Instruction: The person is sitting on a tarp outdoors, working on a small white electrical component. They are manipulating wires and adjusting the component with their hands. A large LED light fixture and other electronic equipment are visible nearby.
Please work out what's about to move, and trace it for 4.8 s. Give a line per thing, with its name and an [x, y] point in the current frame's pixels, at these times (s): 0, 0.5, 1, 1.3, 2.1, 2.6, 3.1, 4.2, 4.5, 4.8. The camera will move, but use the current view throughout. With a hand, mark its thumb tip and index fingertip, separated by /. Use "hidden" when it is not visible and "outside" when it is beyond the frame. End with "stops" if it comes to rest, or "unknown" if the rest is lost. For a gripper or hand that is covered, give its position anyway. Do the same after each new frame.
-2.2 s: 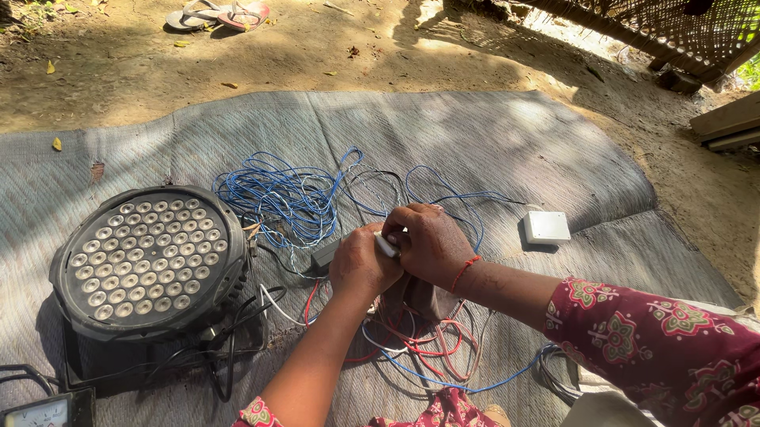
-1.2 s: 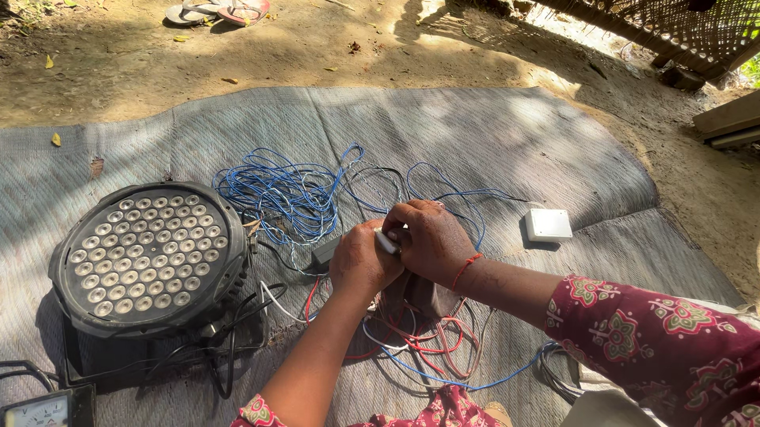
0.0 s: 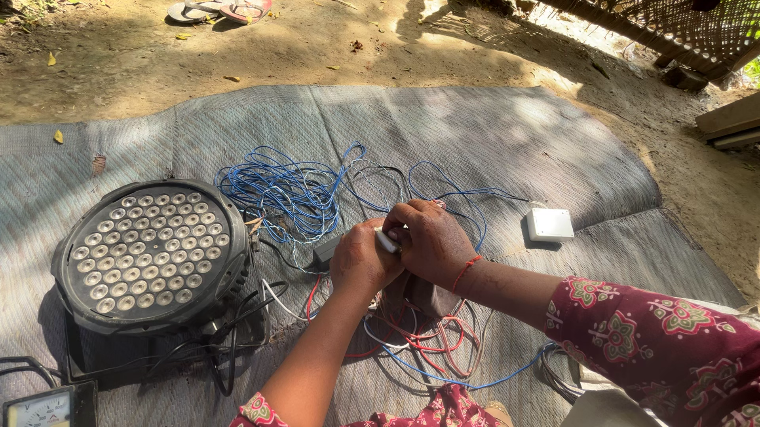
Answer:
right hand: [398, 235]/[391, 229] [398, 237]/[392, 230] [395, 240]/[390, 231] [394, 238]/[392, 234] [400, 233]/[394, 230] [398, 231]/[395, 227] [399, 232]/[394, 227] [403, 221]/[400, 219] [413, 221]/[409, 218] [415, 227]/[412, 226]

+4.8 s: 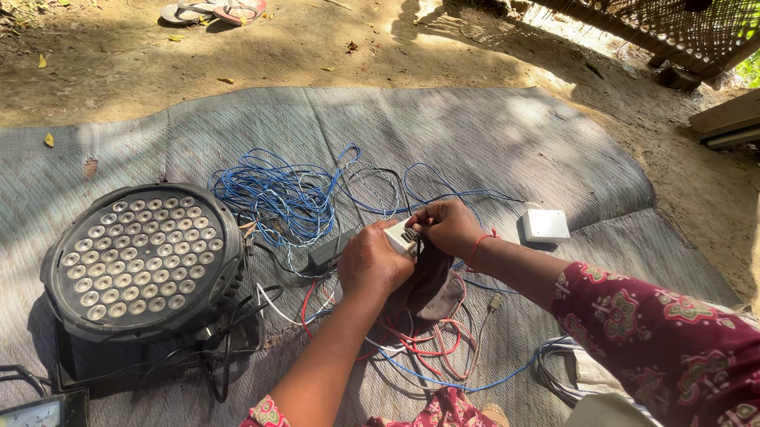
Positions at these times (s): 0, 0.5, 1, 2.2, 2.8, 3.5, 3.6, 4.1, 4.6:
small white electrical component: [400, 238] [401, 239] [398, 236] [386, 237] [387, 235] [382, 235] [384, 236] [387, 236] [389, 240]
left hand: [408, 254]/[397, 224] [409, 248]/[399, 226] [403, 245]/[397, 222] [389, 250]/[388, 224] [393, 252]/[386, 224] [374, 248]/[382, 220] [380, 252]/[384, 222] [387, 252]/[385, 223] [378, 250]/[385, 227]
right hand: [415, 227]/[412, 226] [411, 226]/[410, 223] [413, 213]/[408, 212] [402, 236]/[400, 225] [402, 238]/[402, 227] [393, 225]/[394, 217] [396, 230]/[398, 221] [399, 232]/[404, 226] [399, 225]/[401, 218]

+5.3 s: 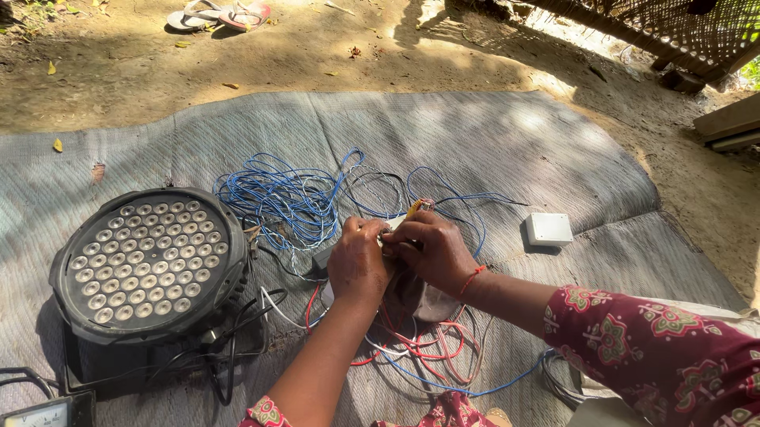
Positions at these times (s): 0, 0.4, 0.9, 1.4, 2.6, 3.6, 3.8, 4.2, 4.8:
left hand: [383, 248]/[383, 227] [386, 254]/[382, 227] [389, 250]/[382, 222] [386, 252]/[385, 218] [399, 257]/[389, 194] [389, 258]/[393, 212] [399, 259]/[395, 219] [397, 257]/[392, 229] [399, 255]/[390, 230]
right hand: [394, 248]/[388, 235] [393, 226]/[399, 220] [394, 226]/[397, 221] [396, 227]/[396, 223] [394, 224]/[398, 219] [401, 225]/[397, 219] [406, 228]/[407, 222] stops

